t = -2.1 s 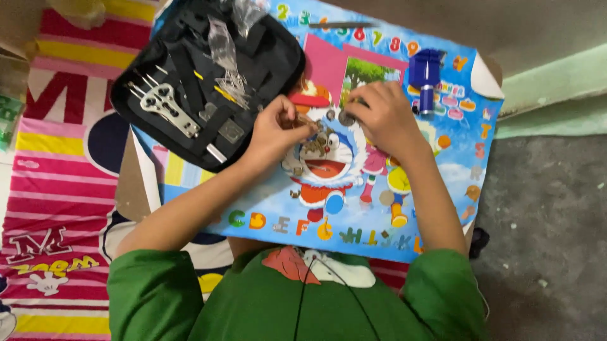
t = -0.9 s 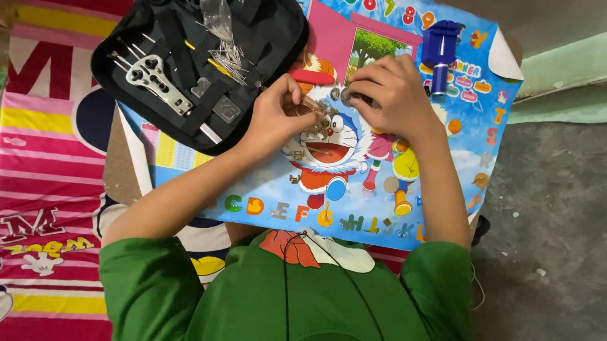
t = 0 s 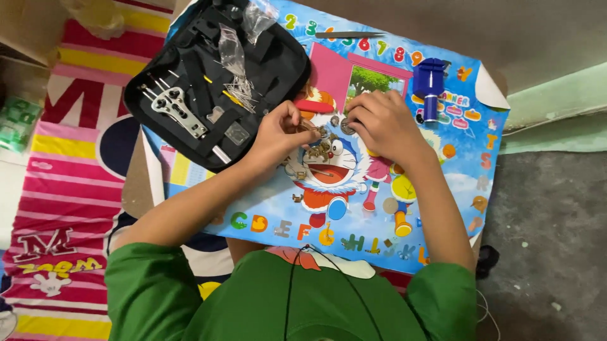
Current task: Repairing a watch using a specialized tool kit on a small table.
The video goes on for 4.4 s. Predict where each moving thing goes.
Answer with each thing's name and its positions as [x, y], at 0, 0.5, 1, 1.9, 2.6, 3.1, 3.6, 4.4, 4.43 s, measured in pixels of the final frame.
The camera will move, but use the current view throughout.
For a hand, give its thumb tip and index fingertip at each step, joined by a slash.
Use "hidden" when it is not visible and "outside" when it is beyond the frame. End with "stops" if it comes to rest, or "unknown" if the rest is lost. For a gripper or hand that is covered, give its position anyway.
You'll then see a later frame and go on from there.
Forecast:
gold metal wristwatch: [312, 130] [312, 130] [312, 129] [314, 132] [315, 136] stops
left hand: [318, 137]/[298, 126] [316, 139]/[299, 128] [318, 139]/[301, 127] [318, 141]/[301, 131] [320, 145]/[302, 134] [323, 153]/[305, 142] stops
right hand: [348, 121]/[355, 122] [349, 122]/[356, 123] [366, 102]/[368, 110] [349, 123]/[345, 113] [342, 123]/[336, 125] [325, 140]/[320, 139] stops

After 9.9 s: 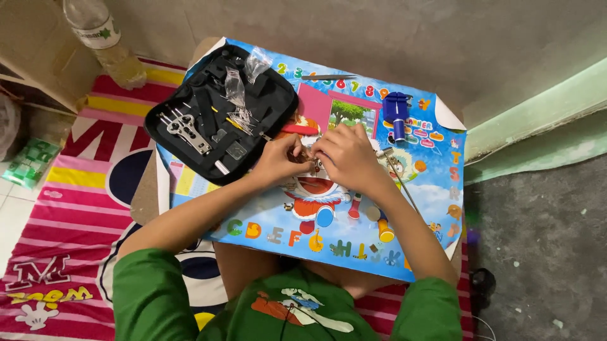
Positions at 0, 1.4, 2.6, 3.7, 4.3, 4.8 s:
left hand: [313, 166]/[295, 159] [315, 167]/[295, 158] [311, 167]/[295, 156] [309, 171]/[307, 151] stops
right hand: [315, 152]/[316, 152] [313, 154]/[315, 153] [315, 159]/[309, 154] [316, 154]/[316, 156] [334, 137]/[331, 139] [335, 135]/[332, 137]

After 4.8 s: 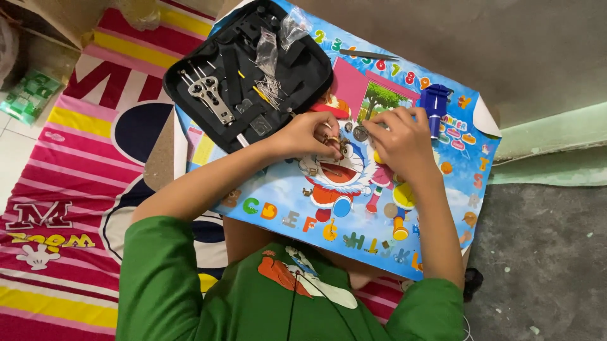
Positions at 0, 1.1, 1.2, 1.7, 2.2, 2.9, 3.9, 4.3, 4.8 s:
gold metal wristwatch: [332, 142] [334, 137] [333, 137] [333, 138] [328, 140] [328, 150] [320, 143] [317, 135] [319, 135]
left hand: [338, 159]/[340, 138] [337, 144]/[332, 131] [338, 146]/[333, 132] [335, 146]/[332, 133] [333, 153]/[332, 140] [328, 164]/[330, 151] [327, 160]/[326, 145] [326, 152]/[326, 138] [326, 151]/[326, 138]
right hand: [371, 125]/[367, 127] [351, 130]/[355, 146] [351, 131]/[354, 150] [345, 143]/[350, 156] [340, 149]/[344, 162] [336, 161]/[340, 168] [342, 155]/[348, 159] [361, 127]/[363, 127] [363, 130]/[365, 130]

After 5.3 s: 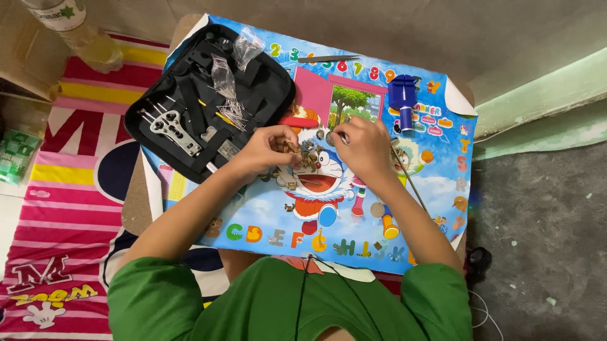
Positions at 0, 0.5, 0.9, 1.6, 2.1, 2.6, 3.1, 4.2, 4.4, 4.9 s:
gold metal wristwatch: [289, 146] [289, 146] [290, 146] [288, 145] [293, 159] [288, 150] [287, 145] [285, 146] [288, 149] [291, 156]
right hand: [333, 133]/[336, 132] [337, 130]/[338, 134] [336, 129]/[336, 134] [342, 140]/[339, 141] [310, 147]/[312, 150] [310, 145]/[313, 146] [335, 154]/[337, 152] [332, 158]/[320, 154] [316, 159]/[312, 153] [305, 156]/[303, 155]

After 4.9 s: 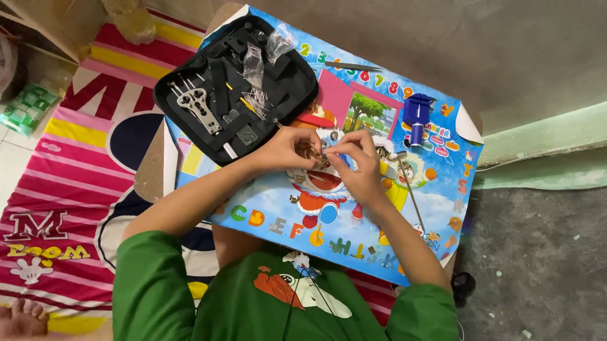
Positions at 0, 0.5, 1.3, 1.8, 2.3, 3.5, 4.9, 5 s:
left hand: [318, 165]/[320, 154] [316, 165]/[320, 154] [316, 164]/[321, 146] [317, 164]/[316, 145] stops
right hand: [329, 153]/[327, 152] [323, 157]/[321, 152] [322, 157]/[319, 152] [327, 161]/[322, 152] [320, 163]/[324, 149] [327, 162]/[334, 158] [329, 155]/[328, 157] [327, 153]/[328, 154]

